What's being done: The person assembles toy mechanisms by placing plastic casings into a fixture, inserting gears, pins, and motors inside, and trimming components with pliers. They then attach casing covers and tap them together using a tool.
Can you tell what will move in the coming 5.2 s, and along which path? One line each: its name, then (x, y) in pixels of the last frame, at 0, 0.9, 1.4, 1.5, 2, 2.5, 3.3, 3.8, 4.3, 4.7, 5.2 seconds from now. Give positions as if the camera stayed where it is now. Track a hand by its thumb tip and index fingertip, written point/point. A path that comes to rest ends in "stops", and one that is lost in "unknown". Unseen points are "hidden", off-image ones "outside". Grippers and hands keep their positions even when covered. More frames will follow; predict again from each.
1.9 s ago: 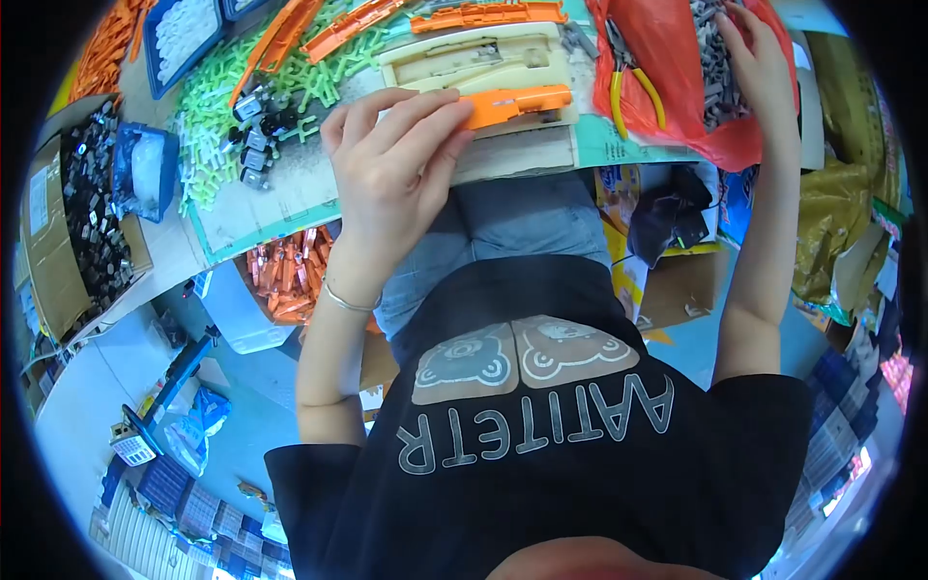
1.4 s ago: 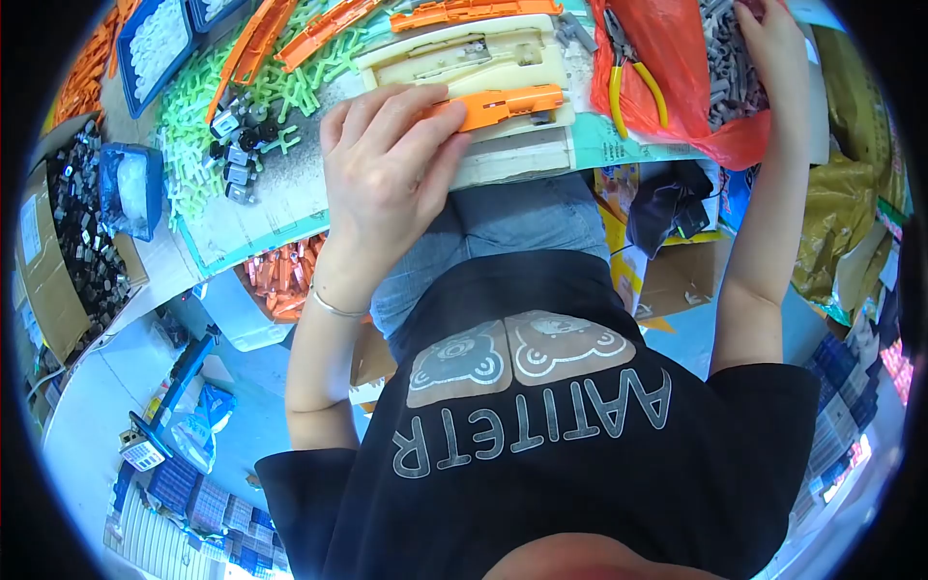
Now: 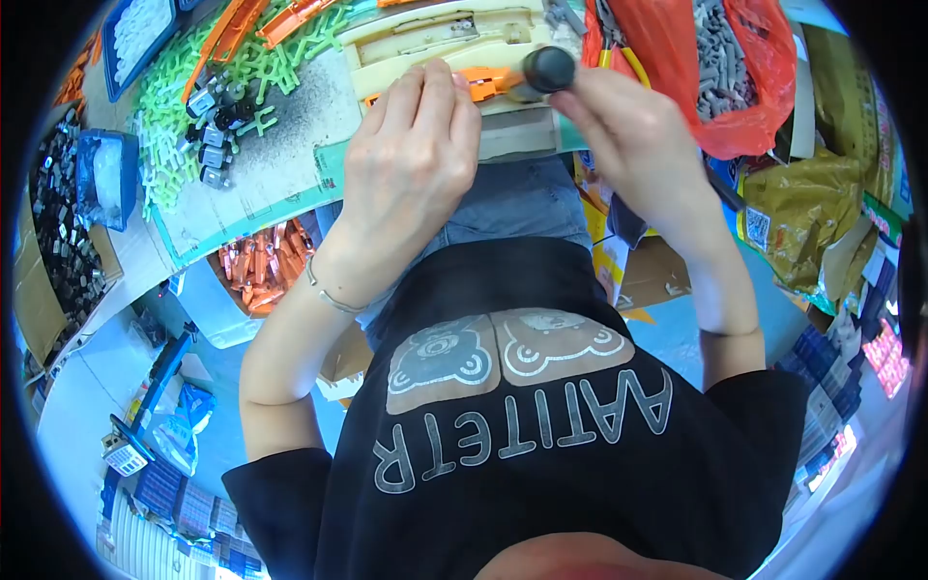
assembled orange toy mechanism: (457, 87) (452, 89) (442, 89) (429, 103) (425, 95) (482, 86) (435, 104) (473, 21) (554, 17) (543, 34) (338, 244)
small black-handled hammer: (558, 80) (494, 20) (458, 42) (410, 81) (379, 51) (575, 51) (754, 117) stops
yellow-handled pliers: (619, 52) (619, 52) (619, 52) (619, 52) (619, 52) (619, 52) (654, 44) (684, 8) (692, 106) (604, 97) (645, 50)
red plastic bag of grey parts: (703, 65) (703, 65) (703, 65) (703, 65) (703, 65) (703, 65) (724, 38) (731, 23) (716, 33) (698, 25) (698, 25)
left hand: (445, 115)/(451, 87) (476, 179)/(473, 162) (480, 180)/(474, 172) (478, 182)/(475, 172) (474, 179)/(473, 167) (454, 109)/(452, 67) (440, 89)/(446, 42) (505, 14)/outside (592, 15)/outside (545, 38)/(538, 1) (350, 247)/(369, 226)
right hand: (559, 107)/(550, 74) (447, 88)/(438, 60) (441, 107)/(431, 73) (391, 149)/(374, 117) (374, 100)/(370, 76) outside (655, 71)/(657, 90) (671, 27)/(666, 35) (688, 161)/(676, 161) (596, 163)/(626, 173) (629, 93)/(647, 95)

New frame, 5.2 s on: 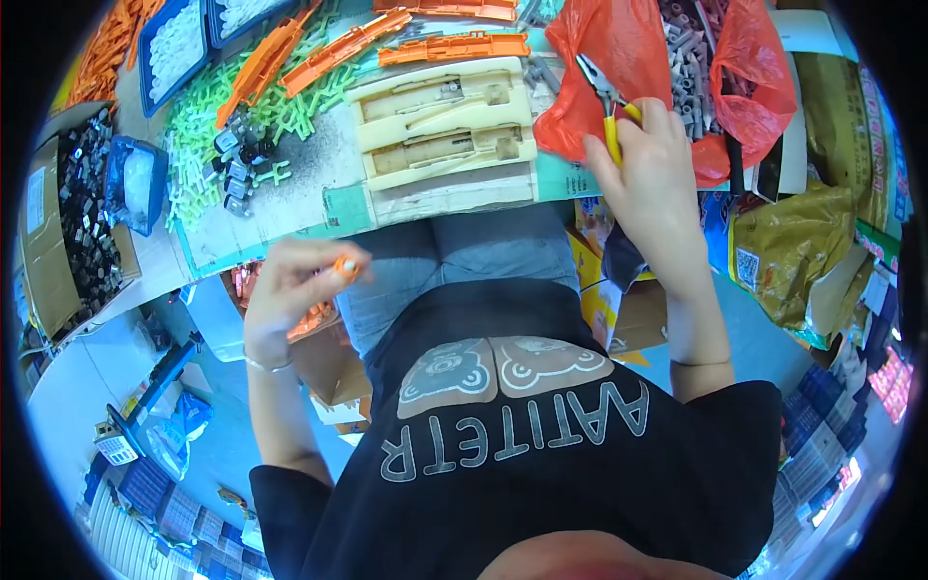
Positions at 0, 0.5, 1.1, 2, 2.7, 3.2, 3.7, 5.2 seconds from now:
assembled orange toy mechanism: (336, 275) (305, 314) (276, 353) (355, 352) hidden hidden hidden hidden
yellow-handled pliers: (612, 104) (584, 119) stops
orange casing half: (450, 6) (419, 5) outside (410, 152) (417, 166) (417, 166) (432, 149) (435, 148)
small silver motor: hidden (237, 205) (237, 205) (237, 205) (235, 212) (300, 216) (389, 159) (383, 156)
left hand: (346, 278)/(364, 262) (336, 334)/(341, 328) (271, 367)/(294, 342) (363, 358)/(350, 344) (248, 198)/(233, 194) (313, 218)/(298, 202) (389, 177)/(383, 159) outside
right hand: (595, 147)/(614, 147) (466, 22)/(463, 17) (458, 4)/outside (452, 165)/(445, 152) (375, 469)/(353, 464) (416, 343)/(401, 339) (490, 164)/(489, 146) outside

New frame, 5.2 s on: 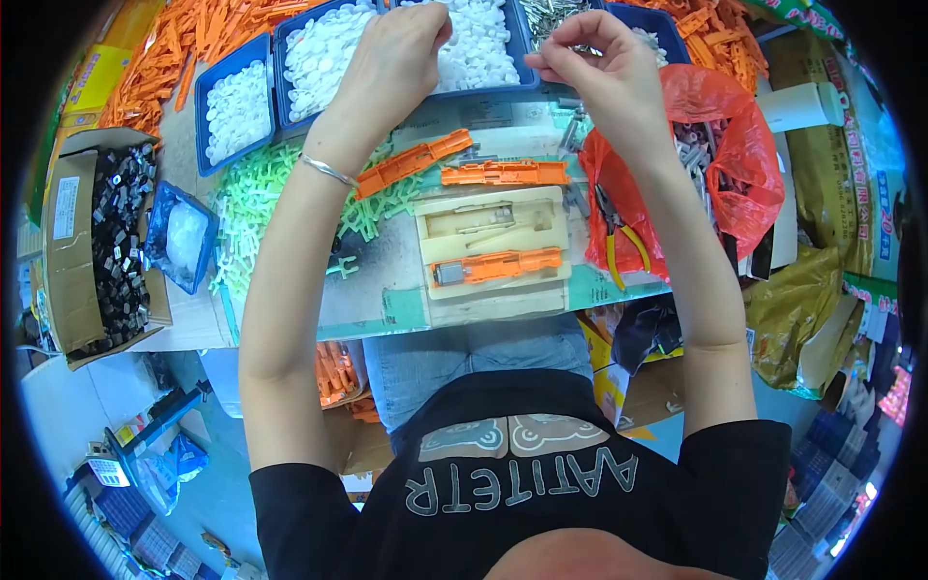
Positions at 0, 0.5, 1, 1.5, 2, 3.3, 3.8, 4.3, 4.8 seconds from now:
white plastic gear: hidden (494, 124) (489, 264) (470, 271) stops
thin metal pin: (534, 51) (509, 119) (491, 259) (471, 266) hidden hidden hidden hidden hidden
white plastic gear: hidden hidden hidden hidden hidden (439, 191) (465, 284) (477, 270) (477, 271)
thin metal pin: hidden hidden hidden hidden hidden (450, 191) (458, 280) (479, 265) (481, 265)
left hand: (433, 40)/(442, 33) (468, 133)/(486, 108) (482, 290)/(479, 294) (457, 297)/(461, 280) (453, 291)/(451, 280) (422, 192)/(431, 187) (468, 301)/(438, 256) (469, 311)/(447, 271) (492, 314)/(490, 273)
right hand: (545, 45)/(553, 47) (520, 122)/(569, 134) (500, 267)/(504, 266) (487, 265)/(485, 257) (559, 87)/(567, 87) (467, 200)/(495, 212) (489, 288)/(485, 277) (502, 275)/(499, 266) (505, 278)/(497, 267)

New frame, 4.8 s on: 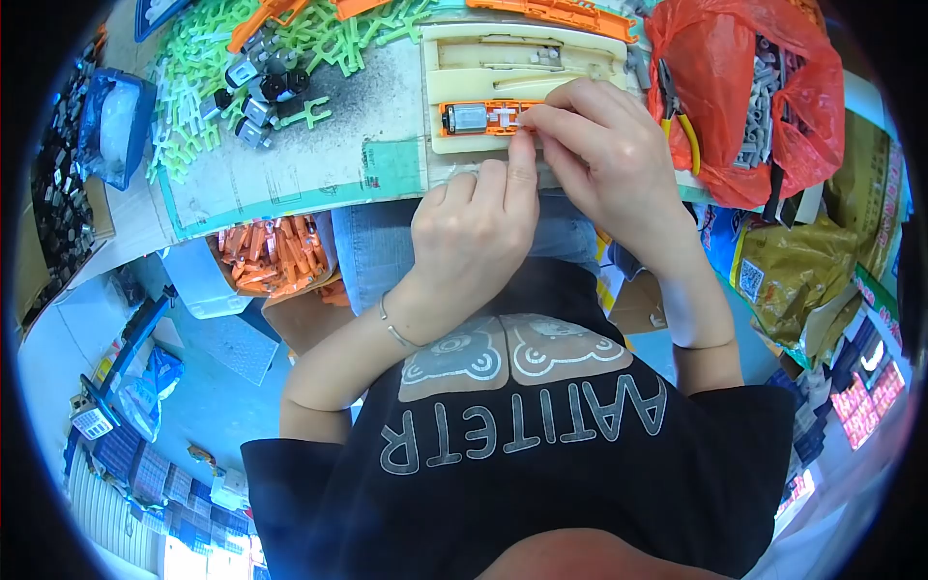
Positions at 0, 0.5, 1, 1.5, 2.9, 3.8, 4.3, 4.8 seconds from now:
white plastic gear: hidden hidden hidden hidden hidden outside (520, 64) (501, 94)
thin metal pin: hidden hidden hidden hidden outside outside (507, 53) (501, 96)
left hand: (514, 184)/(523, 127) (500, 147)/(482, 131) unknown
right hand: (546, 136)/(539, 118) outside outside outside outside (519, 17)/(515, 7) (531, 87)/(524, 43) (529, 95)/(517, 45)

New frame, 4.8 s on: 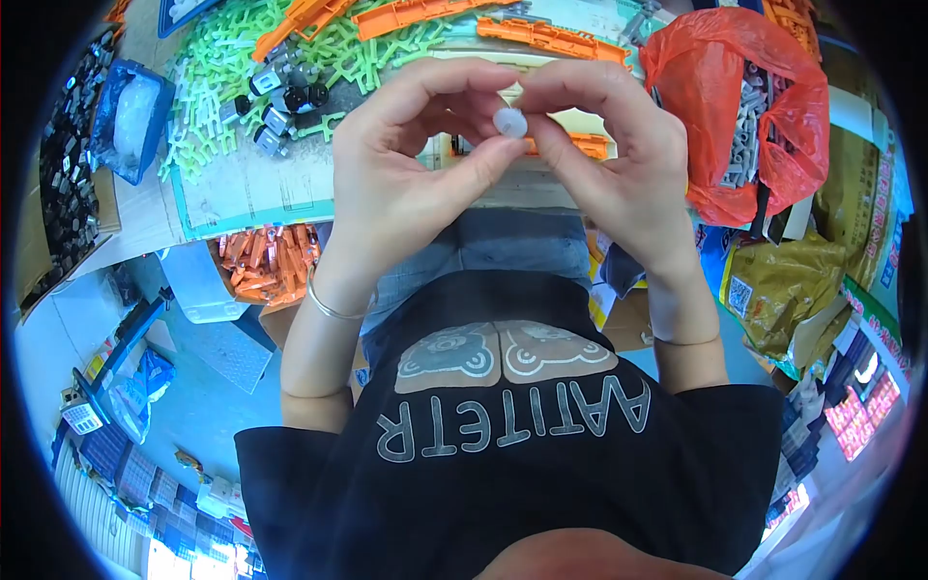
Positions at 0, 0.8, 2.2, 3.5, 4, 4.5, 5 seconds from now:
white plastic gear: (509, 122) (533, 135) (541, 138) (535, 142) stops
thin metal pin: (509, 123) (533, 118) (543, 135) hidden hidden hidden hidden
green forked plastic piece: (322, 125) (322, 125) (322, 125) hidden (352, 138) (108, 156) (145, 132)
left hand: (514, 144)/(504, 69) (513, 152)/(457, 49) (501, 179)/(525, 147) (344, 147)/(353, 101) (352, 150)/(357, 130) (91, 181)/(88, 168) (129, 124)/(129, 116)
right hand: (533, 123)/(525, 79) (547, 151)/(549, 128) (538, 129)/(547, 118) (627, 32)/(621, 6) (552, 15)/outside (512, 1)/outside outside

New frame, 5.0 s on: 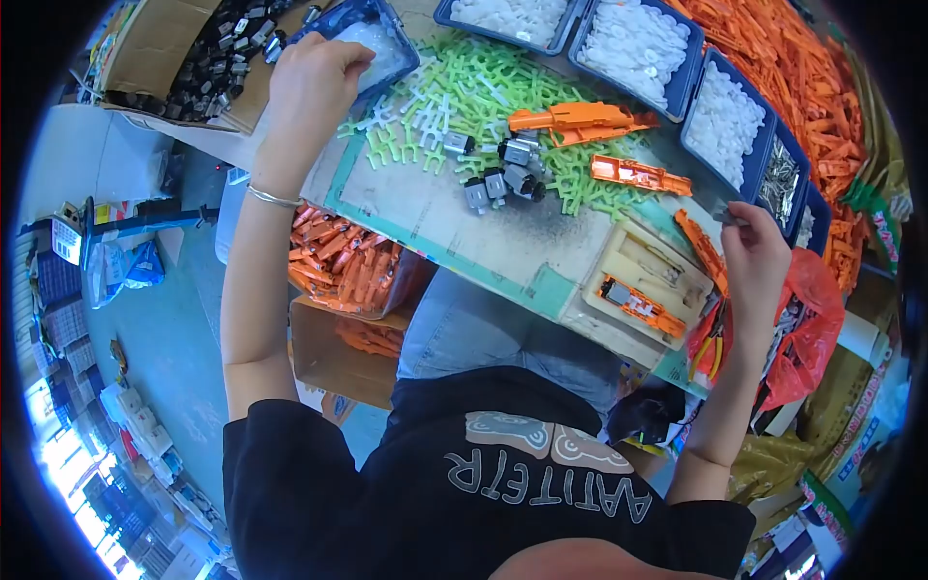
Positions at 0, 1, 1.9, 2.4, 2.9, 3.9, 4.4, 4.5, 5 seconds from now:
green forked plastic piece: (424, 106) (658, 257) (666, 321) stops
grey plastic sleeve: (728, 216) (683, 273) (679, 333) (669, 324) (667, 323) (679, 329) stops
orange casing half: (641, 175) (641, 175) (641, 175) (641, 175) (641, 175) (676, 246) (708, 252) (717, 266) (717, 266)
orange casing cover: (580, 119) (580, 119) (580, 119) (580, 119) (580, 119) (580, 119) (654, 165) (675, 252) (648, 356)
left hand: (360, 63)/(365, 56) (615, 246)/(630, 233) (619, 325)/(644, 317) (624, 319)/(650, 313) (625, 318)/(649, 311) (643, 233)/(649, 184) (622, 195)/(645, 160) (643, 277)/(678, 254) (612, 355)/(644, 350)
right hand: (734, 222)/(732, 203) (672, 314)/(694, 269) (670, 355)/(691, 339) (665, 347)/(680, 331) (669, 344)/(686, 324) (698, 274)/(706, 238) (688, 284)/(697, 244) (663, 297)/(662, 247) (686, 372)/(710, 330)

